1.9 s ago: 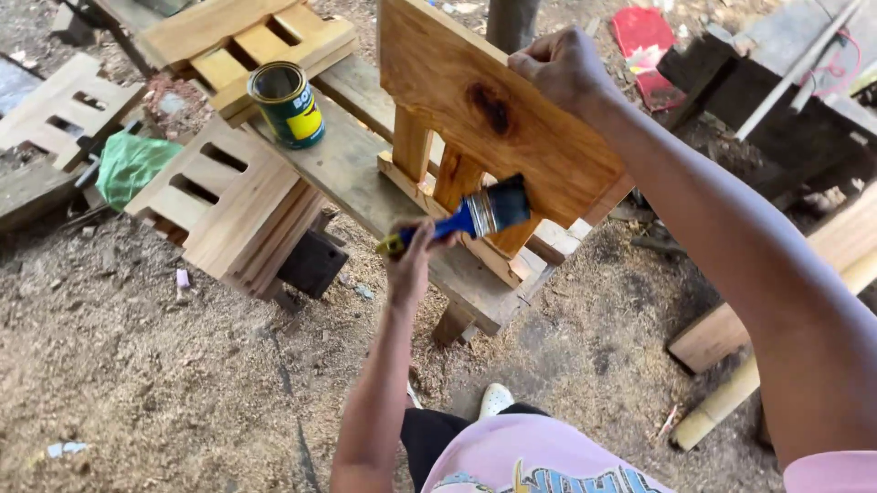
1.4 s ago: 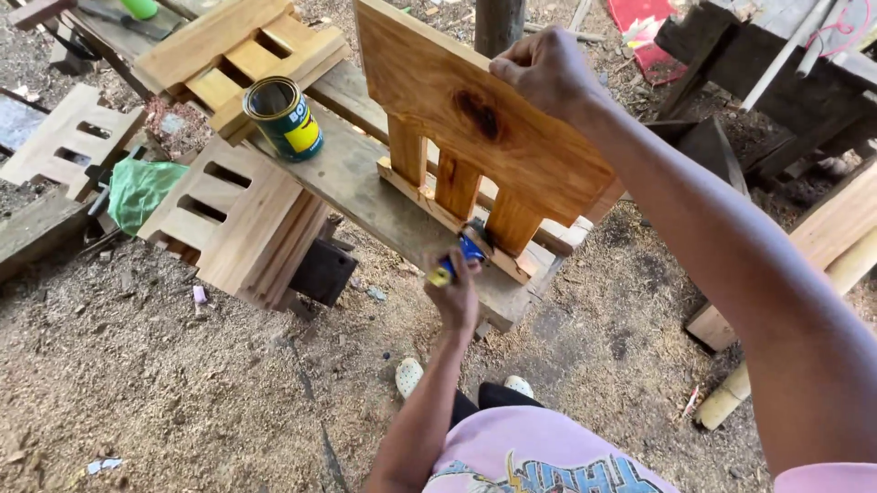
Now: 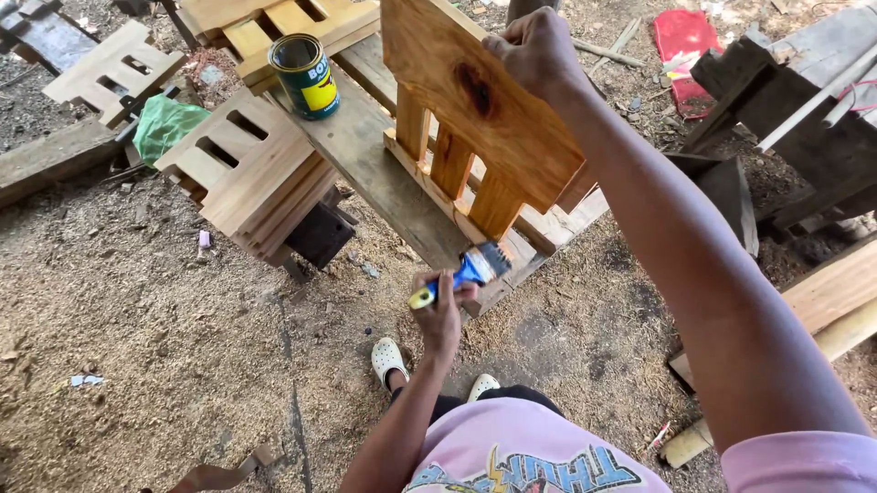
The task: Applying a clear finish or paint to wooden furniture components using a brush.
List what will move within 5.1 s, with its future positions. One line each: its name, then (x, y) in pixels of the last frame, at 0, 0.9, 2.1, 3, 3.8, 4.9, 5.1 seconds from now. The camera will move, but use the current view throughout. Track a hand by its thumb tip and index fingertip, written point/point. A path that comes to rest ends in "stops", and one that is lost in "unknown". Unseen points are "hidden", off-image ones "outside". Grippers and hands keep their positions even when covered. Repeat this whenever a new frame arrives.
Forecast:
varnished slatted wooden panel: (477, 120) (470, 126) (464, 121) (446, 106) (433, 113) (482, 130) (485, 116)
blue-handled paintbrush: (466, 273) (474, 244) (416, 234) (271, 115) (187, 15) (247, 29) (298, 58)
left hand: (447, 268)/(447, 271) (455, 254)/(458, 252) (391, 229)/(393, 231) (244, 96)/(252, 103) (178, 8)/(188, 18) (230, 40)/(239, 36) (276, 68)/(283, 61)
right hand: (486, 38)/(493, 53) (481, 43)/(484, 46) (480, 42)/(489, 42) (459, 42)/(495, 54) (444, 66)/(480, 80) (532, 134)/(542, 165) (538, 101)/(548, 142)

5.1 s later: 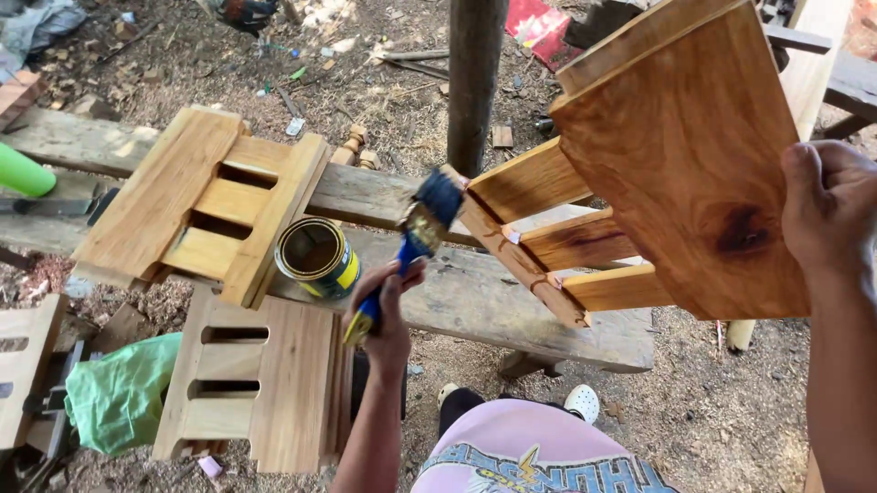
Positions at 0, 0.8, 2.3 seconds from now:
blue-handled paintbrush: (408, 249) (381, 200) (415, 210)
left hand: (389, 278)/(392, 265) (394, 228)/(395, 221) (410, 238)/(415, 231)
right hand: (792, 153)/(786, 181) (791, 114)/(799, 163) (806, 121)/(805, 170)

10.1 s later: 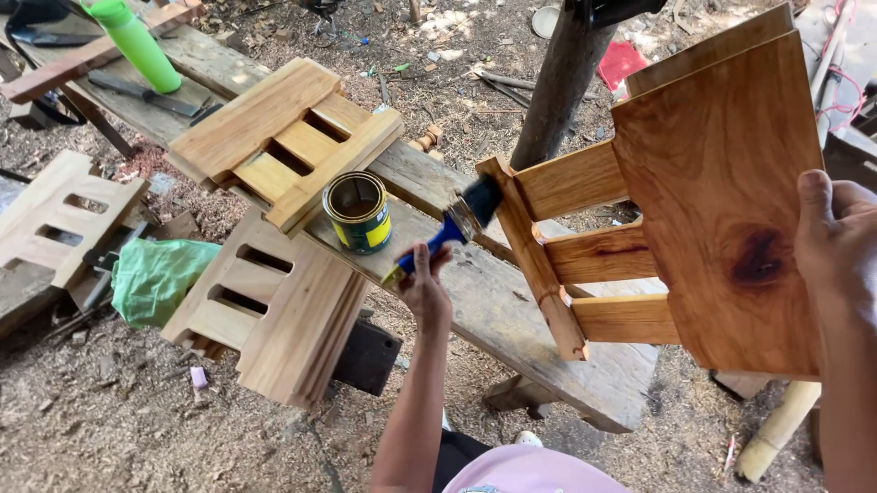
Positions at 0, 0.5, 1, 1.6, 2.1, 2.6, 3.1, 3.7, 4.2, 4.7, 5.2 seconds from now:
varnished slatted wooden panel: (678, 219) (692, 210) (709, 213) (699, 210) (689, 212) (687, 229) (682, 247) (682, 243) (687, 236) (662, 222) (678, 242)
blue-handled paintbrush: (447, 233) (507, 330) (404, 177) (515, 312) (447, 221) (438, 210) (449, 101) (479, 122) (409, 111) (478, 293) (581, 410)
left hand: (417, 248)/(418, 247) (470, 327)/(473, 323) (388, 198)/(387, 193) (500, 313)/(503, 309) (427, 247)/(428, 245) (426, 195)/(426, 200) (477, 65)/(455, 88) (485, 70)/(468, 94) (435, 102)/(424, 110) (469, 322)/(464, 324) (569, 423)/(564, 419)
right hand: (813, 193)/(806, 225) (823, 164)/(830, 222) (850, 180)/(841, 232) (839, 174)/(833, 223) (837, 191)/(823, 220) (828, 222)/(819, 231) (807, 255)/(810, 258) (808, 250)/(809, 253) (813, 231)/(809, 242) (797, 183)/(783, 196) (810, 158)/(822, 202)

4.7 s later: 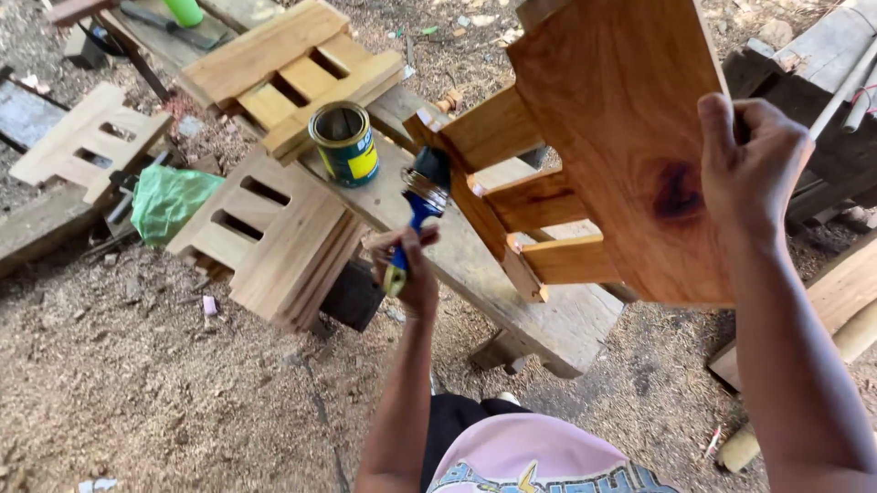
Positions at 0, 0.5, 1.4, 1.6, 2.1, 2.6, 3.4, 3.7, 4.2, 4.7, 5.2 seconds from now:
varnished slatted wooden panel: (596, 157) (612, 179) (627, 165) (629, 168) (623, 168) (636, 166) (614, 177) (621, 160) (640, 167) (656, 161) (641, 163)
blue-handled paintbrush: (418, 212) (516, 343) (473, 271) (450, 274) (472, 291) (503, 337) (504, 319) (549, 269) (534, 257) (551, 249) (571, 248)
left hand: (406, 236)/(403, 240) (503, 353)/(498, 349) (473, 296)/(473, 287) (460, 296)/(459, 297) (474, 311)/(474, 311) (488, 344)/(488, 337) (510, 352)/(508, 345) (552, 292)/(550, 282) (547, 263)/(542, 263) (570, 249)/(561, 247) (576, 262)/(574, 251)
right hand: (715, 115)/(713, 135) (732, 91)/(749, 142) (785, 107)/(792, 161) (782, 105)/(791, 163) (777, 112)/(783, 162) (795, 108)/(795, 167) (717, 117)/(723, 156) (659, 124)/(686, 147) (672, 125)/(696, 146) (679, 126)/(702, 144) (659, 113)/(683, 134)

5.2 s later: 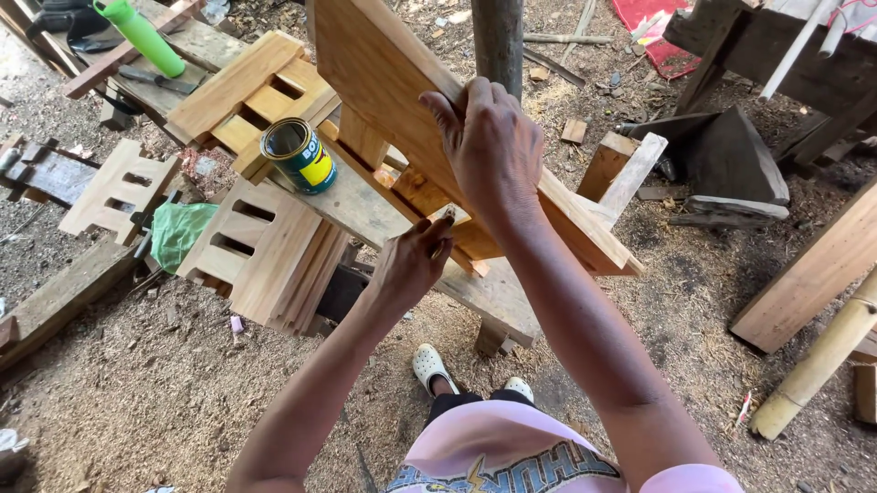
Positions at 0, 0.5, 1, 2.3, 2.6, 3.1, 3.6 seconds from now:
varnished slatted wooden panel: (436, 144) (438, 144) (439, 140) (448, 153) (443, 151) (440, 150) (440, 175)
blue-handled paintbrush: (441, 227) (447, 224) (411, 247) (363, 193) (377, 210) (376, 203) (350, 276)
left hand: (447, 239)/(446, 229) (451, 232)/(448, 230) (429, 246)/(427, 246) (383, 193)/(380, 193) (391, 209)/(391, 195) (385, 219)/(386, 196) (359, 275)/(357, 273)
right hand: (427, 99)/(471, 112) (428, 102)/(472, 114) (446, 107)/(487, 119) (494, 138)/(534, 152) (482, 139)/(525, 155) (470, 138)/(513, 151) (479, 108)/(522, 139)

